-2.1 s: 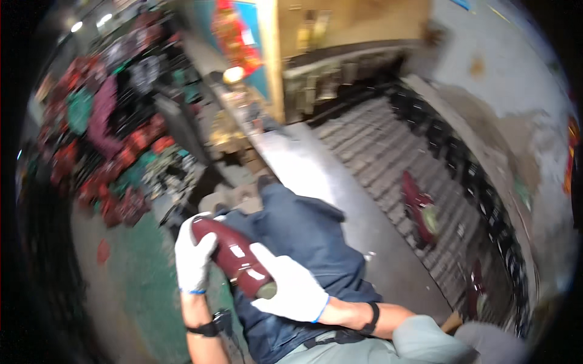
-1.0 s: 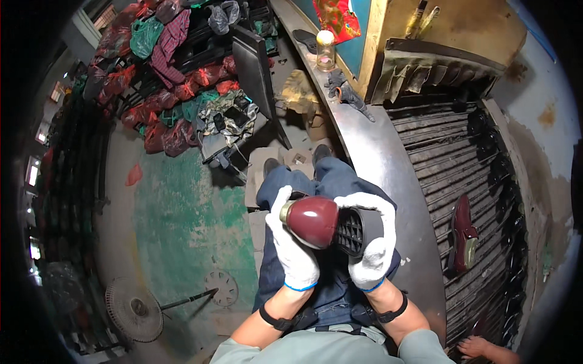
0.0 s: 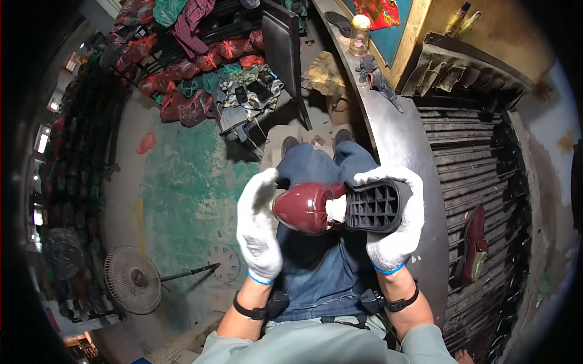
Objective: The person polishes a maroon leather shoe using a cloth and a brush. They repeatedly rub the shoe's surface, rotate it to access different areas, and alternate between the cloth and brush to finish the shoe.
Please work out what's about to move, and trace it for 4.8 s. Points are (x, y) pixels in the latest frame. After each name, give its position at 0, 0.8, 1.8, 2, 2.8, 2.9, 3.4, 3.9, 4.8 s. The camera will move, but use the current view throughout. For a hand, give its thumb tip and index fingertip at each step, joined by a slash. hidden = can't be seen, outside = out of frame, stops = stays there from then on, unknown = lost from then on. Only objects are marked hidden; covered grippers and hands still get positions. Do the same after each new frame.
maroon leather shoe upper on green last: (305, 208) (371, 208) (339, 245) (340, 244) (334, 243) (333, 242) (346, 199) (364, 222) (359, 227)
black rubber shoe sole: (375, 207) (394, 213) (362, 245) (364, 243) (353, 246) (353, 246) (347, 234) (340, 222) (337, 228)
left hand: (258, 217)/(263, 176) (351, 192)/(360, 179) (343, 253)/(335, 233) (343, 252)/(339, 233) (334, 272)/(326, 241) (333, 272)/(327, 240) (354, 271)/(328, 222) (341, 205)/(332, 183) (313, 182)/(317, 169)
right hand: (418, 196)/(388, 173) (413, 208)/(386, 183) (371, 264)/(367, 243) (373, 264)/(369, 243) (361, 209)/(358, 196) (356, 210)/(354, 196) (347, 240)/(376, 196) (380, 241)/(355, 218) (379, 239)/(352, 223)

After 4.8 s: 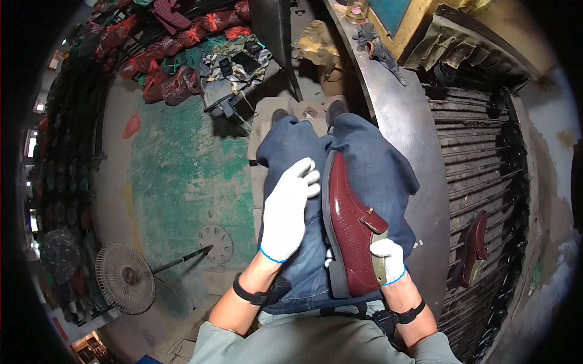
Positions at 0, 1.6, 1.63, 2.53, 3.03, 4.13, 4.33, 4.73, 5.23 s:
maroon leather shoe upper on green last: (353, 229) (347, 191) (348, 184) (337, 195) (333, 189) (477, 191) stops
black rubber shoe sole: (329, 229) (321, 189) (320, 182) (316, 160) hidden hidden hidden hidden hidden
black rubber shoe sole: (444, 75) (444, 75) (444, 75) (444, 75) (444, 75) (444, 75) (444, 75) (452, 95) (352, 164)
left hand: (301, 182)/(306, 162) (309, 197)/(334, 189) (308, 201)/(338, 196) (354, 174)/(345, 127) (343, 159)/(332, 127) (329, 151)/(337, 151) (325, 149)/(335, 158) (328, 145)/(341, 149) (350, 182)/(347, 153)
right hand: (376, 246)/(346, 223) (354, 218)/(355, 184) (351, 220)/(357, 177) (326, 247)/(367, 196) (331, 242)/(362, 190) (436, 146)/(459, 135) (440, 95)/(442, 95) (439, 132)/(434, 126) (427, 117)/(448, 113)

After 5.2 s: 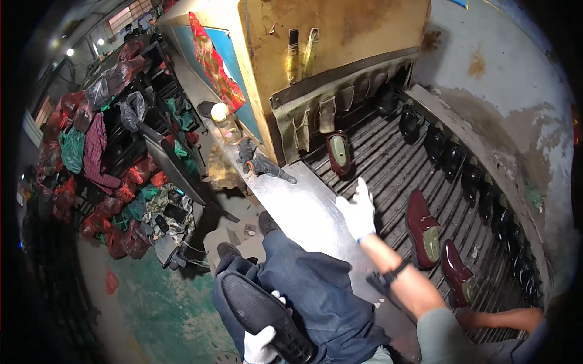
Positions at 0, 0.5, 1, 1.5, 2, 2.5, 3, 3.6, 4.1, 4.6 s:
maroon leather shoe upper on green last: (340, 153) (352, 151) (339, 284) (270, 341) (254, 349) (246, 345) (238, 334) (232, 335) (247, 322) (260, 330)
black rubber shoe sole: (265, 318) (269, 311) (266, 321) (242, 314) (241, 313) (230, 303) (221, 297) (238, 287) (266, 295) (305, 299)
left hand: (272, 329)/(270, 295) (235, 285)/(245, 265) (221, 291)/(241, 266) (214, 300)/(241, 266) (217, 301)/(238, 265) (233, 319)/(239, 267) (243, 303)/(223, 266) (228, 306)/(225, 284) (192, 293)/(203, 285) (265, 314)/(255, 292)
right hand: (340, 201)/(360, 181) (359, 157)/(356, 156) (363, 298)/(336, 276) (309, 360)/(316, 314) (304, 358)/(309, 313) (299, 357)/(303, 313) (288, 352)/(292, 309) (280, 353)/(276, 313) (300, 316)/(280, 327) (291, 316)/(290, 281)

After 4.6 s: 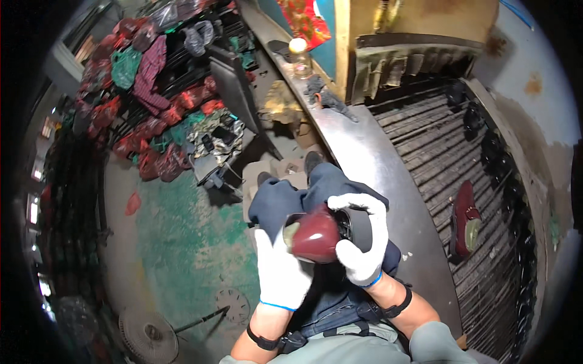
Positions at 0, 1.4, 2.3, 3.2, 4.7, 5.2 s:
maroon leather shoe upper on green last: (313, 236) (315, 256) (316, 262) (308, 260) (336, 201) (342, 230)
black rubber shoe sole: (353, 227) (341, 251) (339, 259) (327, 256) (317, 214) (324, 237)
left hand: (305, 236)/(298, 214) (308, 262)/(293, 242) (321, 284)/(295, 254) (308, 278)/(289, 248) (353, 281)/(337, 244) (317, 228)/(304, 204)
right hand: (335, 242)/(346, 202) (348, 266)/(344, 233) (354, 237)/(340, 224) (339, 219)/(321, 209) (341, 255)/(338, 231) (361, 246)/(328, 246)

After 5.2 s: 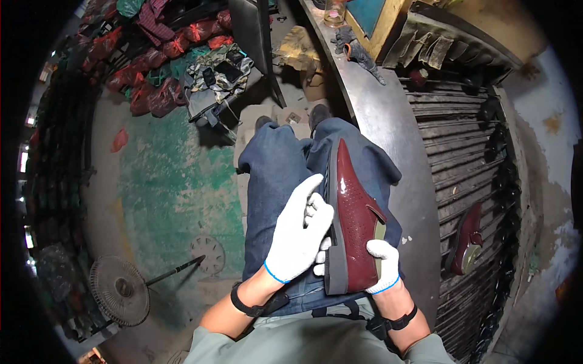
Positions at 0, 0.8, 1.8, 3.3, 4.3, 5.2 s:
maroon leather shoe upper on green last: (356, 221) (345, 222) (340, 216) (320, 169) (317, 186) (351, 155)
black rubber shoe sole: (333, 223) (324, 223) (319, 217) (293, 171) (287, 149) (354, 216)
left hand: (328, 211)/(319, 177) (329, 218)/(312, 188) (299, 194)/(297, 170) (293, 213)/(318, 202) (321, 162)/(307, 127) (328, 134)/(352, 137)
right hand: (373, 246)/(332, 232) (361, 236)/(328, 231) (354, 229)/(327, 222) (309, 232)/(342, 182) (308, 240)/(347, 192) (369, 183)/(371, 149)

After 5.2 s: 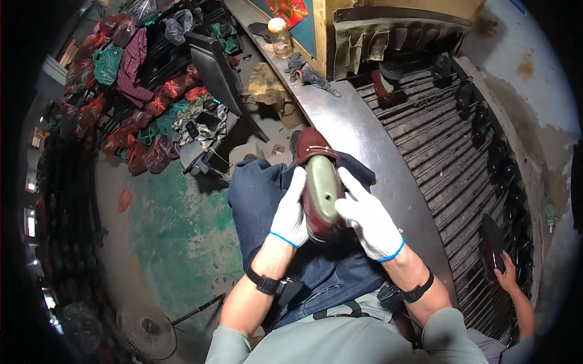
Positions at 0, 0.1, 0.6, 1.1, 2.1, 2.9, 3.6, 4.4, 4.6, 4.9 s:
maroon leather shoe upper on green last: (319, 185) (318, 184) (325, 184) (328, 183) (300, 189) (304, 201) (308, 223) (313, 178) (333, 183) (340, 176)
black rubber shoe sole: (333, 239) (327, 238) hidden hidden (327, 185) (332, 196) (324, 210) (284, 180) (308, 188) (316, 177)
left hand: (294, 171)/(320, 166) (294, 169)/(317, 164) (302, 176)/(322, 168) (303, 179)/(322, 172) (294, 191)/(302, 180) (294, 204)/(304, 192) (306, 230)/(316, 222) (338, 255)/(304, 208) (284, 222)/(298, 204) (303, 205)/(326, 194)
right hand: (334, 209)/(338, 173) (338, 219)/(338, 174) (324, 245)/(344, 180) (318, 232)/(347, 185) (336, 212)/(337, 186) (342, 197)/(331, 183) (333, 212)/(327, 208) (313, 251)/(342, 182) (329, 235)/(340, 189) (337, 219)/(340, 187)

